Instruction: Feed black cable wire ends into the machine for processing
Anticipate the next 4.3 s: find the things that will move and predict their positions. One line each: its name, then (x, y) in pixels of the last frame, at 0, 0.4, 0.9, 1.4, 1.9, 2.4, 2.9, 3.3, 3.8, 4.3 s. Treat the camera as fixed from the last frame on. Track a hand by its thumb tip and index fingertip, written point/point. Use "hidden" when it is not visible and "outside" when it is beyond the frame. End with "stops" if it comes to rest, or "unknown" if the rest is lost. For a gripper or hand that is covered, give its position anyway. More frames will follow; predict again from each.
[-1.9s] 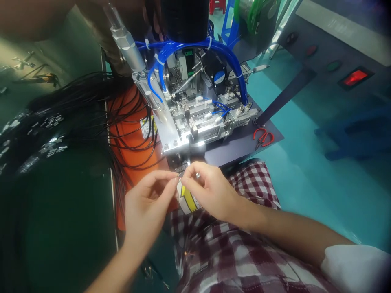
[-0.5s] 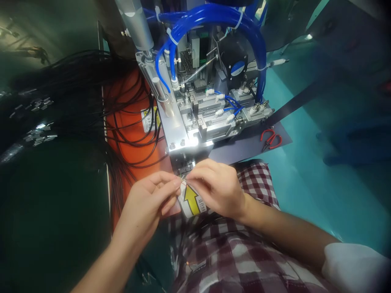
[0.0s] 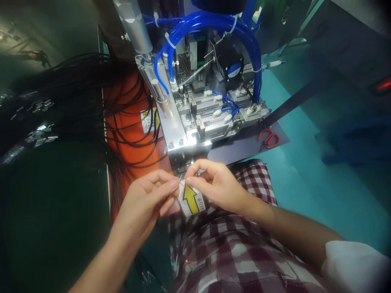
black cable with stripped wire ends: (181, 180) (182, 180) (182, 181) (184, 190) (183, 183) (182, 180) (183, 181) (184, 178) stops
left hand: (183, 181)/(176, 190) (184, 181)/(177, 191) (185, 183)/(177, 188) (188, 191)/(181, 196) (187, 186)/(180, 194) (186, 182)/(180, 190) (186, 183)/(180, 189) (184, 180)/(179, 186) stops
right hand: (185, 182)/(188, 182) (182, 174)/(190, 182) (183, 180)/(189, 187) (179, 184)/(186, 188) (186, 182)/(189, 184) (185, 180)/(188, 184) (187, 177)/(190, 185) (190, 176)/(192, 183) (186, 182)/(190, 183) (185, 178)/(186, 181)

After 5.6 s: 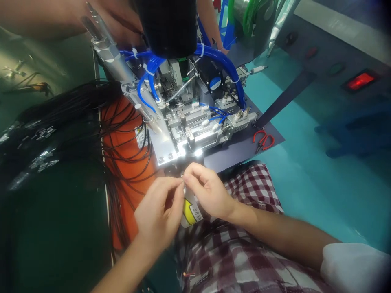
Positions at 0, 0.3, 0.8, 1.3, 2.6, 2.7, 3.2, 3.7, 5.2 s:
black cable with stripped wire ends: (183, 181) (183, 180) (184, 176) stops
left hand: (181, 188)/(184, 187) (181, 183)/(182, 184) (177, 183)/(184, 180) (175, 183)/(184, 175) stops
right hand: (185, 176)/(189, 187) (185, 176)/(191, 186) (187, 171)/(196, 179) (188, 170)/(194, 177) (192, 173)/(194, 176) (193, 171)/(194, 174) (190, 172)/(193, 175) (192, 172)/(195, 176) (188, 170)/(194, 176)

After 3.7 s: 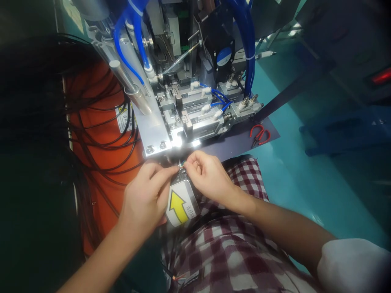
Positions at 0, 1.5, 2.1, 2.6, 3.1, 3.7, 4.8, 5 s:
black cable with stripped wire ends: (180, 167) (179, 167) (180, 167) (178, 167) (179, 167) (173, 171) (152, 180) (149, 181)
left hand: (168, 176)/(177, 169) (167, 178)/(177, 170) (167, 177)/(177, 169) (167, 176)/(176, 169) (166, 180)/(176, 169) (154, 180)/(170, 174) (130, 195)/(145, 187) (128, 198)/(143, 187)
right hand: (187, 165)/(190, 170) (182, 163)/(188, 170) (187, 164)/(190, 170) (181, 162)/(181, 168) (184, 161)/(190, 170) (183, 161)/(188, 170) (189, 159)/(191, 170) (210, 167)/(207, 177)

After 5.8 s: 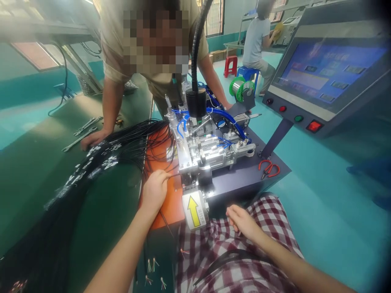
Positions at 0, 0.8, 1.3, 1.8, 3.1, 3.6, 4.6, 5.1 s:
black cable with stripped wire ends: (169, 229) (187, 203) (198, 194) (197, 191) (192, 188) stops
left hand: (166, 177)/(172, 177) (181, 210)/(184, 205) (193, 201)/(194, 204) (197, 196)/(197, 197) (192, 190)/(192, 192) (190, 189)/(188, 194) (190, 189)/(188, 198) (191, 190)/(189, 198)
right hand: (225, 208)/(228, 218) (195, 209)/(199, 220) (202, 196)/(205, 199) (200, 192)/(203, 199) (195, 193)/(197, 198) (193, 197)/(196, 201) (193, 188)/(194, 189) (193, 190)/(195, 192)

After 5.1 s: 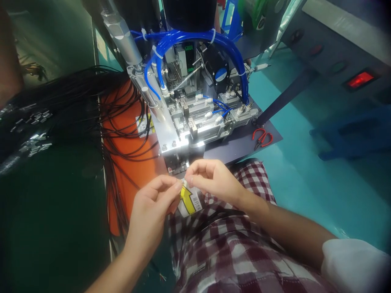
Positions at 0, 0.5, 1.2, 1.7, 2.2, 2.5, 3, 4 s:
right hand: (184, 182)/(188, 184) (177, 187)/(187, 185) (186, 183)/(190, 185) (183, 179)/(188, 184) (186, 184)/(190, 189) (186, 183)/(189, 186) (185, 177)/(188, 181) (182, 180)/(186, 186)

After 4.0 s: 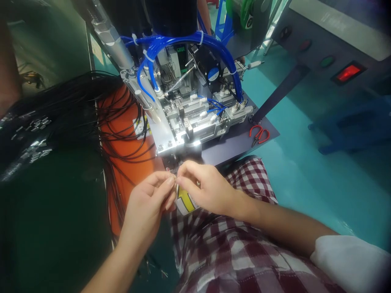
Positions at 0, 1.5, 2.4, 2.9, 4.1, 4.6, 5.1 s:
black cable with stripped wire ends: (176, 178) (177, 177) (177, 177) (178, 176) (182, 165) stops
left hand: (177, 176)/(175, 184) (179, 178)/(175, 184) (179, 175)/(175, 183) (179, 174)/(176, 181) (178, 168)/(180, 169) (176, 172)/(183, 168) (176, 172)/(184, 168)
right hand: (179, 179)/(184, 184) (181, 179)/(184, 184) (179, 178)/(187, 186) (179, 173)/(191, 182) (183, 160)/(193, 170) stops

